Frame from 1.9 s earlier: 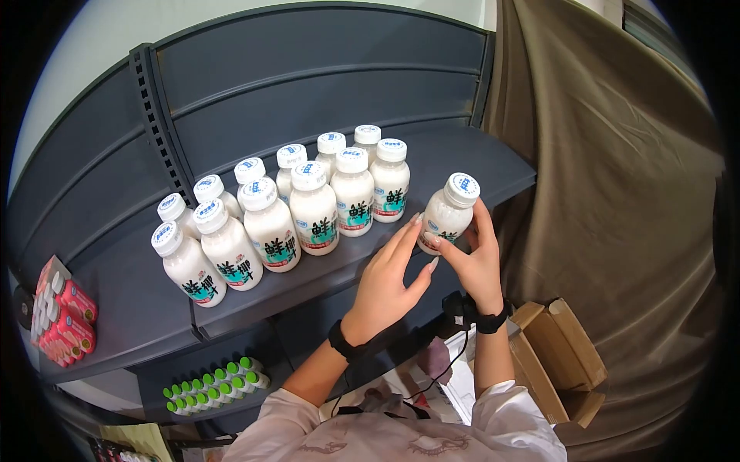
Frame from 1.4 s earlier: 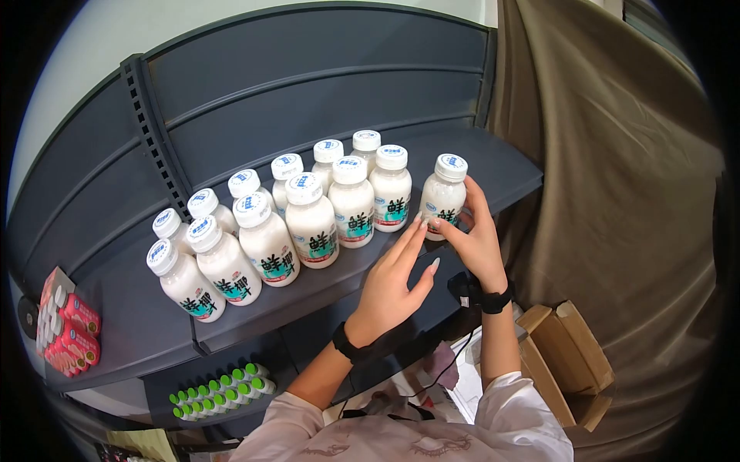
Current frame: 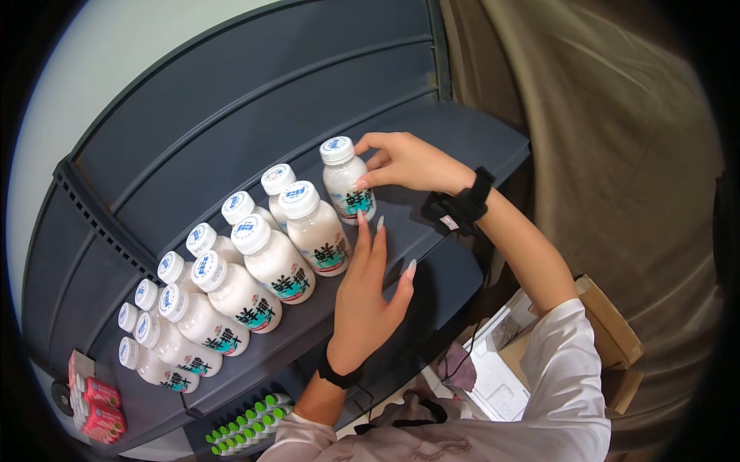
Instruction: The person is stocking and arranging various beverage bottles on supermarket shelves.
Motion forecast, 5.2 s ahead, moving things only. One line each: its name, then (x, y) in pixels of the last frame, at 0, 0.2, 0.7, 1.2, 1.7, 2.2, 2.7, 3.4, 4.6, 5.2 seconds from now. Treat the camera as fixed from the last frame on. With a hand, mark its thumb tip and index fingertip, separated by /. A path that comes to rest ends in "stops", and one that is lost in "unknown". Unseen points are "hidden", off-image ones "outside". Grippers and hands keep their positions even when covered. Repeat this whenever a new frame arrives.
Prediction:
small white coconut drink bottle: (348, 181) (337, 181) (330, 182) (333, 183) (323, 175) stops
left hand: (407, 270)/(379, 225) (407, 270)/(383, 224) (406, 269)/(386, 226) (406, 269)/(386, 226) (405, 277)/(390, 233) (372, 371)/(370, 338) outside outside outside outside
right hand: (358, 184)/(355, 159) (346, 183)/(340, 160) (339, 186)/(332, 161) (337, 191)/(334, 164) (356, 187)/(351, 138) (343, 325)/(322, 307) (277, 452)/(261, 452) outside outside outside

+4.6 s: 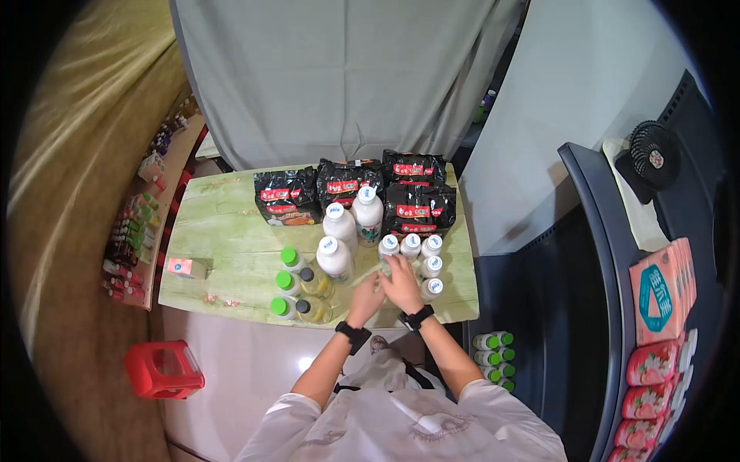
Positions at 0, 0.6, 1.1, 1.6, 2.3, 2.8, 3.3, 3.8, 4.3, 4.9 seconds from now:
small white coconut drink bottle: (388, 252) (381, 264) (416, 297) outside outside hidden hidden hidden hidden hidden
left hand: (386, 282)/(380, 272) (389, 271)/(376, 252) (415, 318)/(405, 277) outside/(441, 453) outside unknown
right hand: (382, 274)/(386, 256) (383, 266)/(385, 247) (424, 301)/(436, 274) outside unknown

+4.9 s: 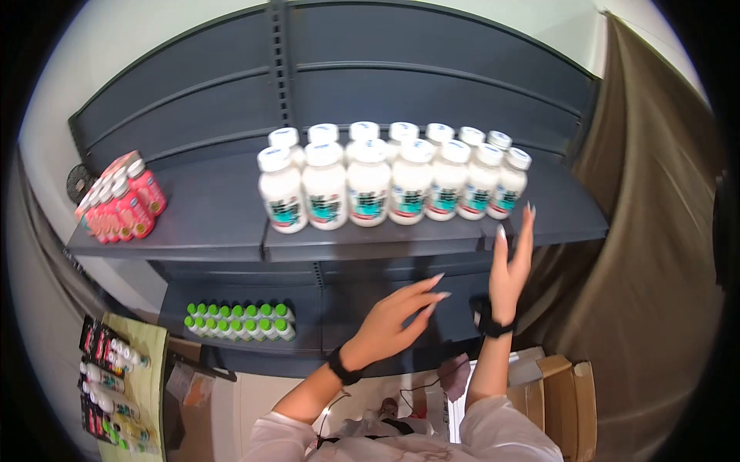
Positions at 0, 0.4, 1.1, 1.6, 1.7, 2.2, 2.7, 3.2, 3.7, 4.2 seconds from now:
small white coconut drink bottle: (137, 358) (137, 358) (137, 358) (137, 358) (137, 358) (136, 358) (138, 362) (126, 360) (151, 370) (185, 379)
left hand: (426, 309)/(440, 294) (239, 401)/(242, 391) (166, 452)/(165, 446) (124, 413)/(125, 407) (117, 402)/(119, 396) (135, 385)/(134, 379) (139, 380)/(134, 372) (132, 374)/(118, 364) (163, 390)/(155, 373) (203, 406)/(185, 379)
right hand: (502, 235)/(529, 209) (363, 327)/(358, 314) (175, 394)/(168, 391) (132, 368)/(128, 366) (124, 364)/(121, 361) (129, 359)/(126, 348) (129, 359)/(128, 349) (112, 351)/(117, 344) (145, 363)/(144, 347) (191, 401)/(184, 372)

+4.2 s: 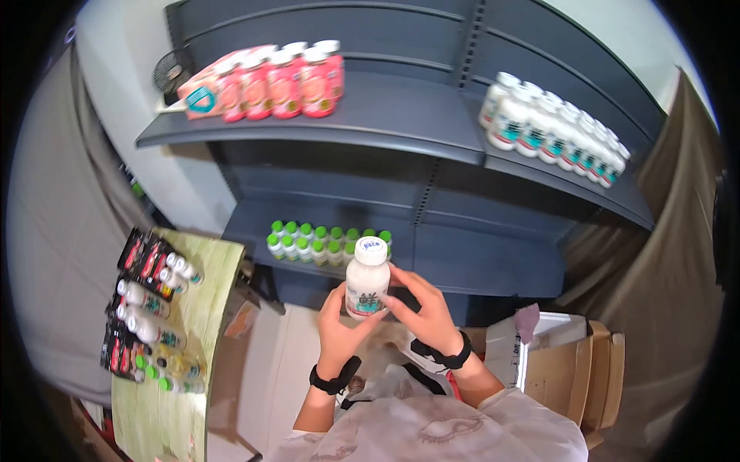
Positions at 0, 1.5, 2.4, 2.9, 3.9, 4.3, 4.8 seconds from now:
small white coconut drink bottle: (368, 278) (636, 190) (618, 160) (617, 158) (623, 152) stops
left hand: (380, 313)/(358, 281) (631, 207)/(632, 182) (625, 192)/(615, 166) (626, 202)/(618, 175) (506, 270)/(515, 256) (313, 356)/(314, 345) (236, 372)/(233, 363)
right hand: (387, 303)/(389, 265) (634, 198)/(637, 186) (615, 170)/(614, 159) (614, 167)/(613, 157) (600, 199)/(600, 194) (405, 254)/(398, 251) (268, 280)/(264, 280)

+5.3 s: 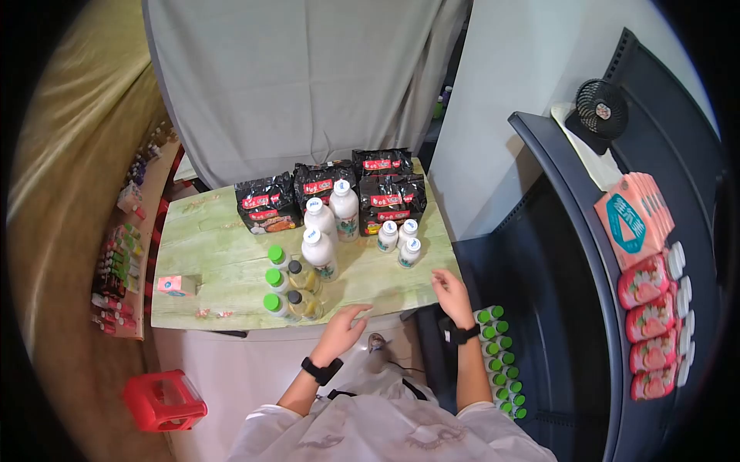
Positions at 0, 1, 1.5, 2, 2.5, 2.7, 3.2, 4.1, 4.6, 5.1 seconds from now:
small white coconut drink bottle: (409, 252) (412, 266) (424, 371) (448, 442) outside hidden hidden hidden hidden hidden
left hand: (366, 320)/(370, 307) (411, 280)/(407, 255) (416, 388)/(413, 357) (436, 458)/(438, 434) outside unknown
right hand: (432, 281)/(433, 273) (413, 267)/(420, 252) (434, 375)/(449, 356) (459, 457)/(479, 436) unknown

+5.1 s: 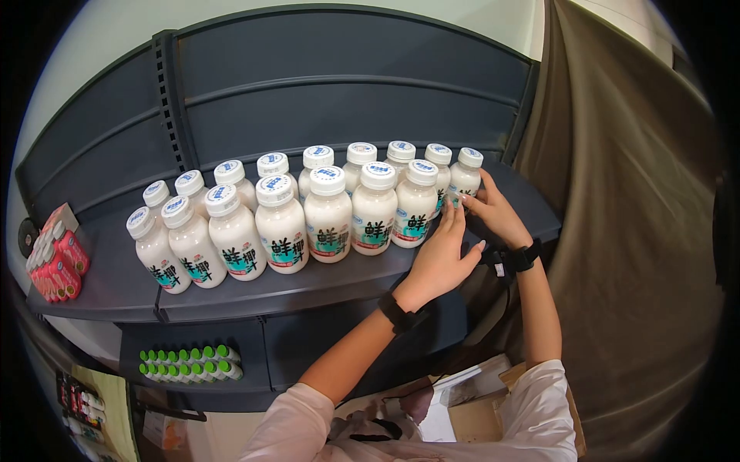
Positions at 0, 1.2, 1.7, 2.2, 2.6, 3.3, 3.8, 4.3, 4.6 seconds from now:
small white coconut drink bottle: (94, 414) (94, 414) (94, 414) (94, 414) (93, 414) (101, 418) (85, 419) (114, 433) (122, 424)
left hand: (481, 246)/(454, 201) outside outside (96, 440)/(95, 436) (93, 423)/(92, 421) (97, 420)/(92, 421) unknown
right hand: (463, 197)/(469, 169) (164, 436)/(160, 433) (127, 459)/(125, 457) (88, 413)/(88, 412) stops

